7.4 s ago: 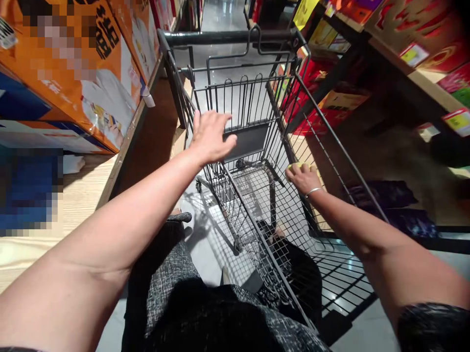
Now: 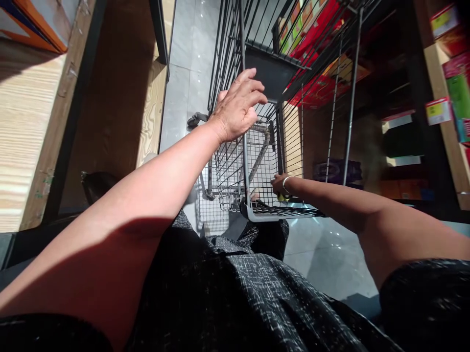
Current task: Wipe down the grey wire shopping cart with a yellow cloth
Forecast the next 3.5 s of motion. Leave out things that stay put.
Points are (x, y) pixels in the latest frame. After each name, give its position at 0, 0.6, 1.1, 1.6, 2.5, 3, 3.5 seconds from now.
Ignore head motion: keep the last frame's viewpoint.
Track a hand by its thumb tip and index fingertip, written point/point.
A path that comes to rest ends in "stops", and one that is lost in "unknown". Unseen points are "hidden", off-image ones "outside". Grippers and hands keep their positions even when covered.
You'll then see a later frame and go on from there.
grey wire shopping cart: (279, 117) (283, 123) (275, 126) (281, 116) (289, 130) (292, 122) (312, 148)
yellow cloth: hidden hidden (253, 201) (312, 203) (281, 197) (326, 180) (365, 146)
left hand: (252, 114)/(268, 110) (254, 114)/(270, 109) (258, 113)/(275, 105) (256, 114)/(271, 109) (259, 123)/(257, 123) (322, 154)/(289, 136) (281, 121)/(288, 69)

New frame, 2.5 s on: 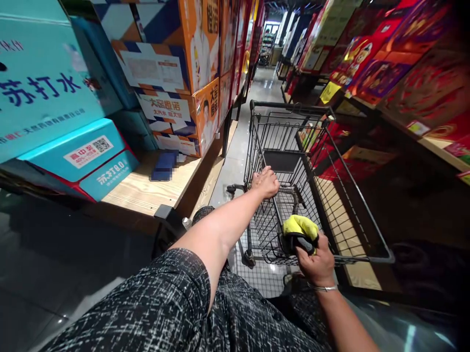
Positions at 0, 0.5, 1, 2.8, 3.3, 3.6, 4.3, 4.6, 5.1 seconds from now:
grey wire shopping cart: (297, 186) (299, 182) (307, 191) (327, 205) (344, 206) (344, 206) (341, 209) (341, 206) (344, 203)
yellow cloth: (300, 231) (352, 231) (364, 198) (372, 188) (281, 174) (272, 173) (282, 173) (243, 206) (269, 210)
left hand: (276, 181)/(277, 182) (323, 200)/(301, 191) (283, 177)/(284, 159) (246, 197)/(248, 190) (279, 179)/(276, 157) (263, 175)/(269, 167) (263, 162)/(254, 151) (233, 171)/(249, 175) (223, 167)/(242, 191)
right hand: (297, 241)/(308, 227) (355, 240)/(360, 231) (357, 207)/(365, 198) (368, 187)/(368, 180) (285, 179)/(288, 169) (308, 167)/(289, 155) (271, 177)/(276, 164) (241, 213)/(230, 205) (265, 218)/(254, 211)

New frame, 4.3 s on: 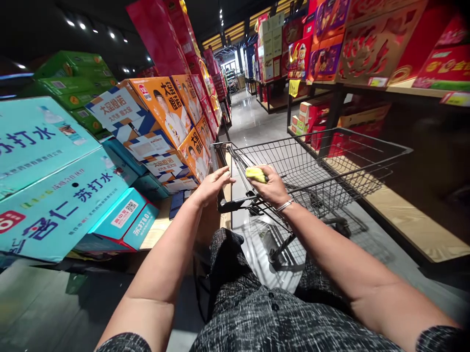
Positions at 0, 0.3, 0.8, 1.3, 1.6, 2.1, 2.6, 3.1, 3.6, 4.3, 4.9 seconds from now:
grey wire shopping cart: (301, 184) (296, 182) (293, 179) (302, 180) (299, 176) (302, 177) (294, 180) (293, 176) (288, 177) (279, 180) (277, 181)
yellow cloth: (256, 175) (234, 211) (267, 208) (242, 195) (287, 193) (266, 193) (326, 172) (266, 204) (278, 218) (275, 207) (320, 175)
left hand: (233, 174)/(231, 168) (213, 189)/(233, 186) (204, 189)/(232, 200) (221, 191)/(230, 173) (231, 197)/(233, 177) (242, 200)/(241, 196) (238, 197)/(237, 198) (252, 194)/(246, 195) (243, 191)/(238, 193) (230, 190)/(225, 194) (237, 192)/(227, 196)
right hand: (248, 181)/(249, 170) (236, 217)/(222, 214) (268, 216)/(254, 213) (240, 207)/(226, 204) (288, 202)/(277, 192) (271, 204)/(259, 192) (323, 181)/(318, 171) (268, 214)/(257, 211) (282, 225)/(274, 218) (281, 216)/(269, 209) (317, 182)/(311, 175)

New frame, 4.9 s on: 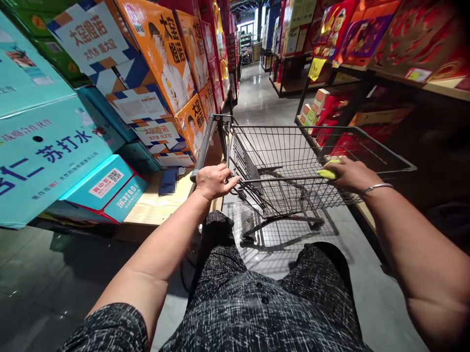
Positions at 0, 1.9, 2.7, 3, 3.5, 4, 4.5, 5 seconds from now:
grey wire shopping cart: (286, 171) (287, 166) (288, 163) (284, 162) (281, 164) (280, 161) (281, 162) (290, 160)
yellow cloth: (330, 171) (284, 200) (301, 202) (330, 169) (319, 171) (357, 178) (358, 185) (307, 214)
left hand: (238, 177)/(226, 179) (259, 183)/(258, 177) (261, 182)/(258, 177) (261, 182)/(258, 177) (262, 181)/(258, 178) (266, 168)/(258, 173) (273, 167)/(270, 169) (282, 167)/(276, 170)
right hand: (323, 179)/(319, 170) (285, 207)/(278, 205) (300, 208)/(295, 207) (326, 180)/(318, 170) (319, 176)/(314, 170) (358, 185)/(351, 178) (354, 193)/(349, 181) (305, 218)/(299, 217)

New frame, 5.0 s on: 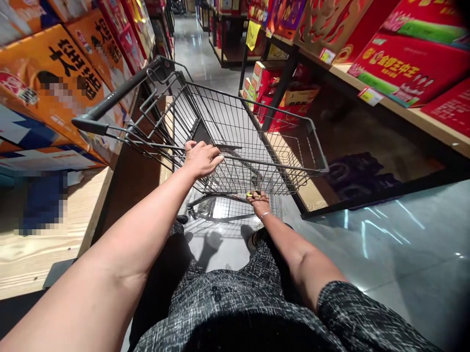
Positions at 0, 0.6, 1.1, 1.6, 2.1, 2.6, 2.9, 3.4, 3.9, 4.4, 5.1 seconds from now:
grey wire shopping cart: (231, 147) (228, 141) (225, 139) (225, 138) (223, 137) (227, 133) (229, 132) (230, 132) (232, 132) (230, 130) (227, 131)
yellow cloth: (253, 196) (264, 173) (261, 182) (268, 186) (306, 163) (265, 155) (300, 165) (266, 198) (295, 170) (268, 191) (266, 168)
left hand: (223, 155)/(218, 159) (221, 148)/(215, 155) (218, 144)/(213, 153) (218, 140)/(211, 150) (217, 139)/(211, 149) (237, 160)/(249, 146) (240, 156)/(242, 150) (240, 152)/(239, 149) (248, 161)/(254, 151) (257, 166)/(267, 157) (247, 169)/(255, 166)
right hand: (251, 200)/(246, 200) (262, 183)/(255, 179) (265, 189)/(257, 188) (269, 194)/(261, 192) (300, 173)/(303, 156) (268, 166)/(262, 150) (302, 176)/(299, 162) (265, 202)/(260, 203) (292, 178)/(285, 173) (275, 201)/(264, 195) (269, 180)/(259, 165)

